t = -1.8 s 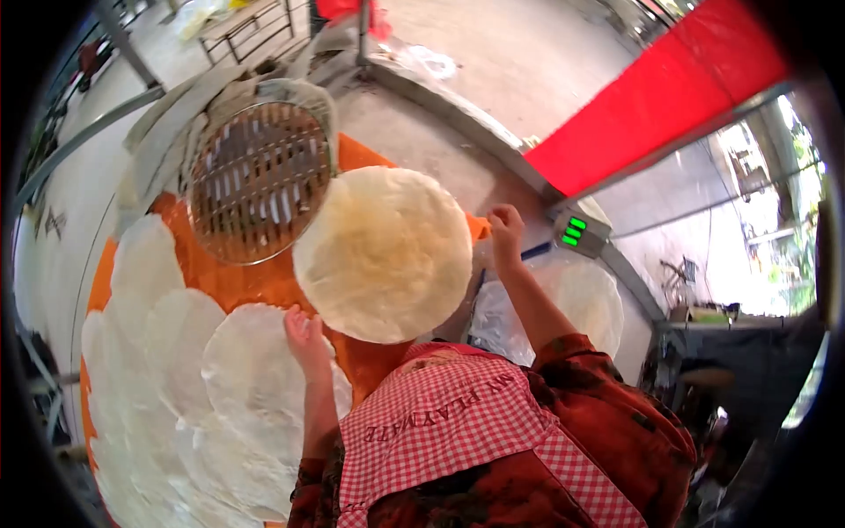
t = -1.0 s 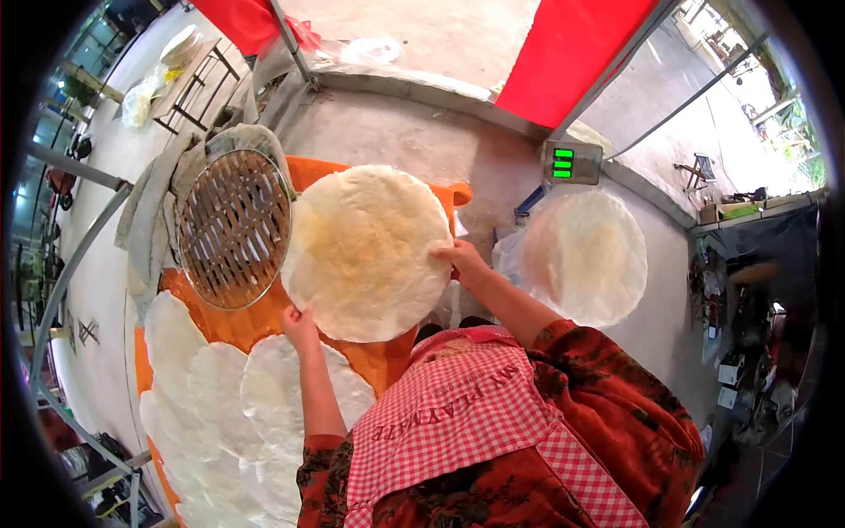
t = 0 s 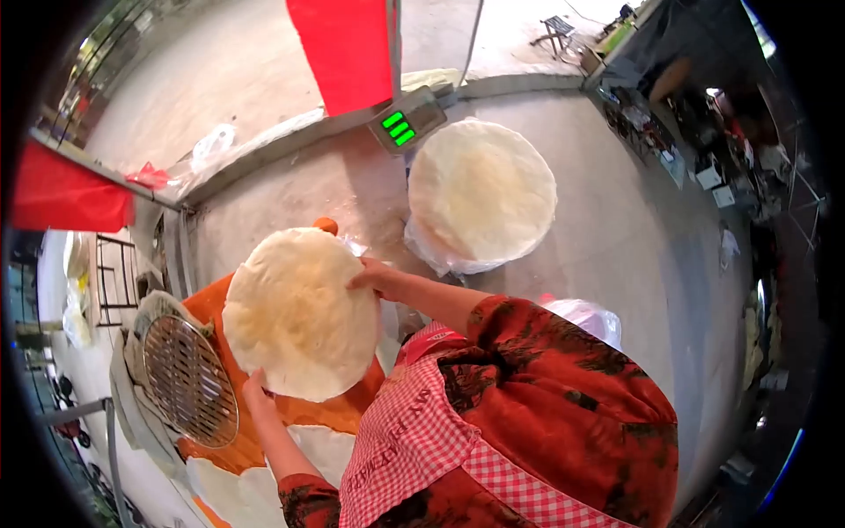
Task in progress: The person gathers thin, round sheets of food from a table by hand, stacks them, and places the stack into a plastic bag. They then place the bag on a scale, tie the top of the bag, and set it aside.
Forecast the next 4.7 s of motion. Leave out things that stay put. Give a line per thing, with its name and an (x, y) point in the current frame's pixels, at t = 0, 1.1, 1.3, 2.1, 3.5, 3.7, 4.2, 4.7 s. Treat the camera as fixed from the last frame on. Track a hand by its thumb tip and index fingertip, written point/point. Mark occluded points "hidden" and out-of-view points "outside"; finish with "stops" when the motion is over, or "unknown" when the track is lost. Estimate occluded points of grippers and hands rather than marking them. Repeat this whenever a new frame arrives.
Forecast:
stack of round yellowish food sheets: (301, 313) (494, 183) (490, 184) (487, 179) (477, 217) (477, 217) (477, 217) hidden
thin round white food sheet: (314, 462) (314, 462) (314, 462) (314, 462) (314, 462) (314, 462) (333, 475) (325, 468)
left hand: (258, 367)/(259, 366) (427, 207)/(420, 196) (429, 219)/(423, 214) (424, 227)/(412, 224) (437, 473)/(435, 469) (438, 489)/(435, 486) (416, 515)/(403, 512) (458, 525)/(456, 527)
right hand: (348, 286)/(336, 270) (555, 186)/(547, 171) (551, 185)/(542, 174) (551, 175)/(552, 169) (414, 441)/(400, 438) (411, 464)/(397, 463) (400, 488)/(379, 497) (374, 491)/(373, 491)

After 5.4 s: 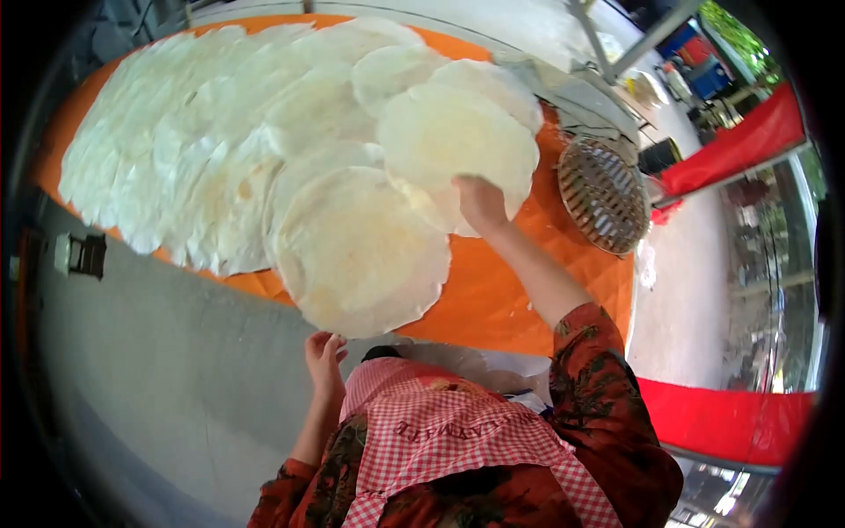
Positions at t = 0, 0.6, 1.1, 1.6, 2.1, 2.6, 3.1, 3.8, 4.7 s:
thin round white food sheet: (458, 156) (372, 232) (366, 240) (376, 243) (474, 67) (464, 156) (462, 165) (518, 247) (500, 292)
thin round white food sheet: (464, 164) (464, 164) (464, 164) (464, 164) (464, 164) (464, 164) hidden hidden (456, 330)
left hand: (334, 337)/(328, 334) (339, 320)/(340, 313) (351, 314)/(348, 304) (349, 322)/(345, 309) (330, 334)/(328, 332) (321, 351)/(318, 348) (322, 365)/(319, 359) (451, 303)/(469, 297) (460, 318)/(443, 304)
right hand: (466, 187)/(460, 184) (347, 276)/(346, 274) (310, 286)/(328, 286) (332, 294)/(339, 296) (518, 15)/(508, 14) (459, 207)/(460, 204) (441, 223)/(444, 203) (601, 278)/(598, 264) (561, 328)/(570, 325)

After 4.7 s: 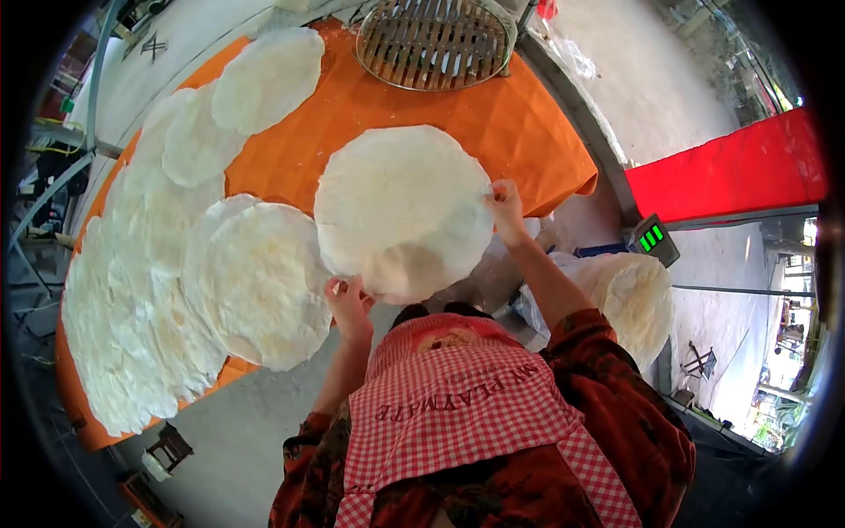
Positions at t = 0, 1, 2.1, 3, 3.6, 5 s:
thin round white food sheet: (403, 211) (381, 95) (396, 207) (397, 213) (381, 216) (404, 219)
thin round white food sheet: (403, 271) (402, 216) (402, 273) (408, 272) (400, 262) (405, 231)
left hand: (359, 279)/(342, 276) (356, 289)/(357, 282) (357, 287)/(362, 275) (336, 278)/(363, 267) (324, 276)/(364, 262) (369, 290)/(373, 284)
right hand: (485, 197)/(493, 186) (355, 54)/(345, 57) (387, 267)/(377, 250) (398, 292)/(391, 275) (400, 250)/(388, 233) (480, 244)/(484, 253)

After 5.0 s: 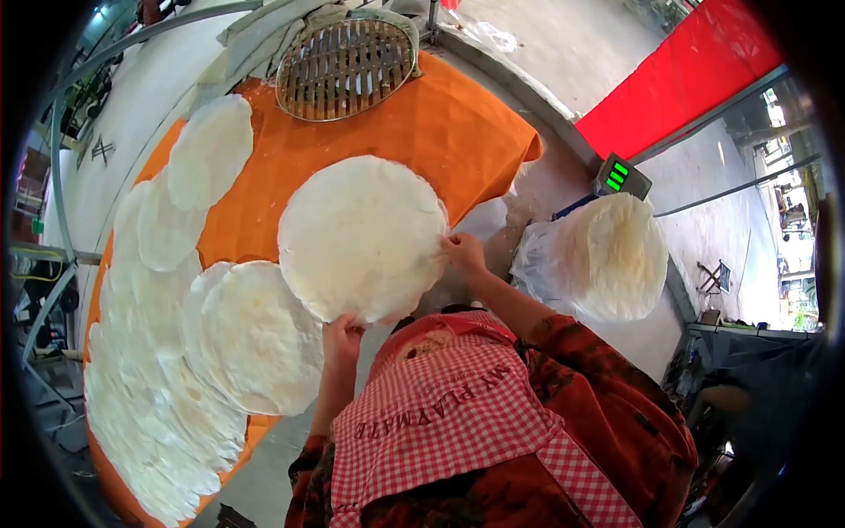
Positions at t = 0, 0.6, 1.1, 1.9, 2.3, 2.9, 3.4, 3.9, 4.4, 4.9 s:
thin round white food sheet: (363, 239) (364, 240) (374, 245) (639, 233) (605, 253) (607, 262) (615, 260) stops
thin round white food sheet: (370, 251) (367, 246) (395, 251) (671, 241) (631, 256) (632, 257) hidden hidden hidden hidden
left hand: (351, 315)/(354, 307) (348, 315)/(352, 304) (323, 292)/(329, 270) (624, 244)/(624, 228) (592, 265)/(590, 260) (585, 251)/(576, 242) (598, 229)/(601, 206) (557, 191)/(552, 176) (368, 117)/(374, 121) (334, 104)/(332, 107)
right hand: (442, 239)/(450, 246) (444, 239)/(450, 241) (453, 229)/(459, 213) (693, 288)/(702, 278) (647, 302)/(658, 295) (655, 305)/(666, 300) (656, 300)/(673, 294) (652, 302)/(669, 297) (644, 279)/(656, 267) (637, 273)/(644, 260)

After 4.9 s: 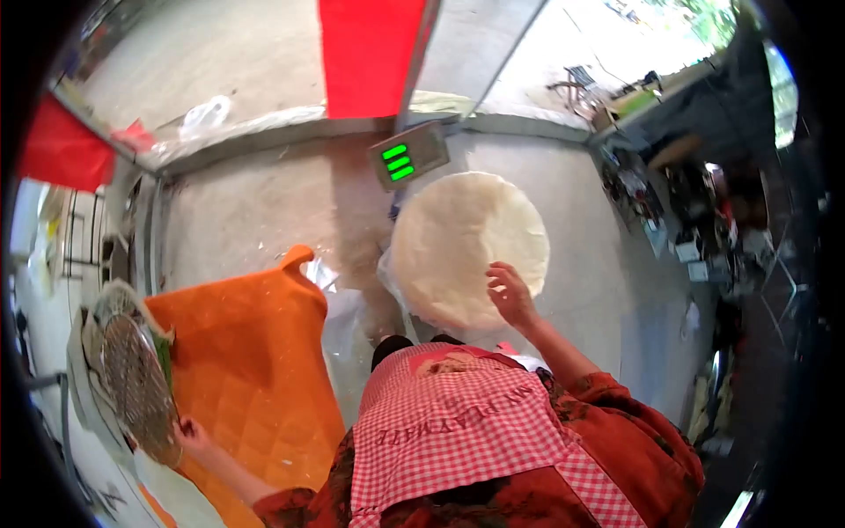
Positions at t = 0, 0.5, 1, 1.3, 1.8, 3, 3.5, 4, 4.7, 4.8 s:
round slatted bamboo tray with metal rim: (139, 388) (431, 261) (480, 246) (482, 243) (472, 249) stops
clear plastic bag: (392, 275) hidden hidden hidden (393, 270) (406, 221) (398, 214) (391, 208) (414, 205) (426, 205)
left hand: (176, 423)/(178, 424) (393, 367)/(383, 345) (460, 320)/(456, 331) (420, 317)/(420, 326) (384, 261)/(386, 264) (404, 192)/(401, 196) (404, 196)/(400, 192) (416, 181)/(410, 182) (425, 179)/(419, 177) (422, 179)/(419, 175)
right hand: (494, 291)/(490, 274) (532, 268)/(523, 254) (552, 251)/(563, 239) (517, 248)/(531, 215) (488, 258)/(494, 217) (492, 256)/(496, 216) (510, 197)/(513, 189) (440, 188)/(437, 184) (464, 164)/(452, 160) (477, 161)/(467, 157)

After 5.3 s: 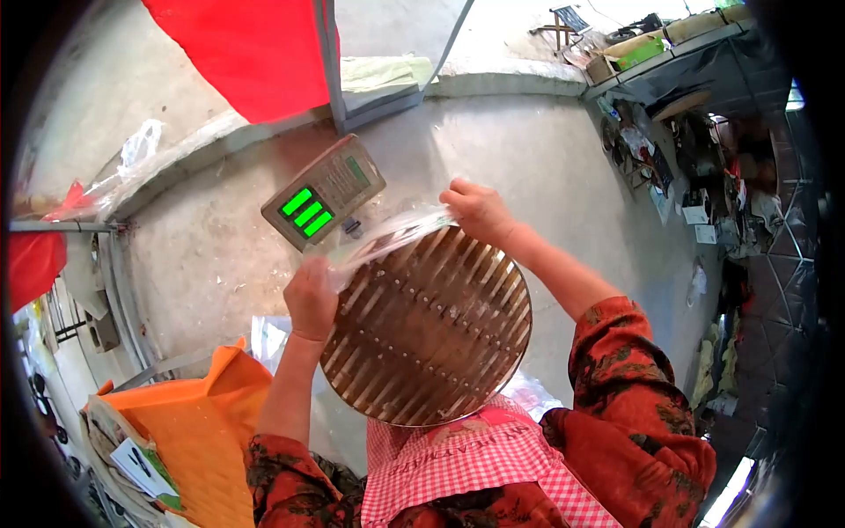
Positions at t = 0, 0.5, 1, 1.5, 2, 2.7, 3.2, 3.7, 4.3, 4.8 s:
round slatted bamboo tray with metal rim: (425, 326) (425, 326) (425, 326) (425, 326) (425, 326) (425, 326) (425, 326) (431, 319) (462, 348) (267, 413)
clear plastic bag: (389, 235) (417, 263) (421, 273) (449, 273) (390, 292) (396, 270) (470, 282) (447, 292) (383, 449) (459, 421)
left hand: (323, 274)/(326, 264) (300, 359)/(298, 349) (385, 423)/(377, 421) (414, 450)/(409, 448) (377, 431)/(345, 416) (399, 395)/(352, 389) (396, 432)/(388, 424) (404, 452)/(406, 445) (399, 461)/(408, 456) (415, 454)/(420, 446)
right hand: (457, 211)/(449, 203) (532, 271)/(530, 268) (536, 300)/(537, 305) (559, 304)/(554, 307) (509, 311)/(516, 283) (499, 310)/(503, 281) (566, 311)/(564, 308) (526, 315)/(528, 310) (583, 336)/(571, 322) (430, 437)/(402, 425)

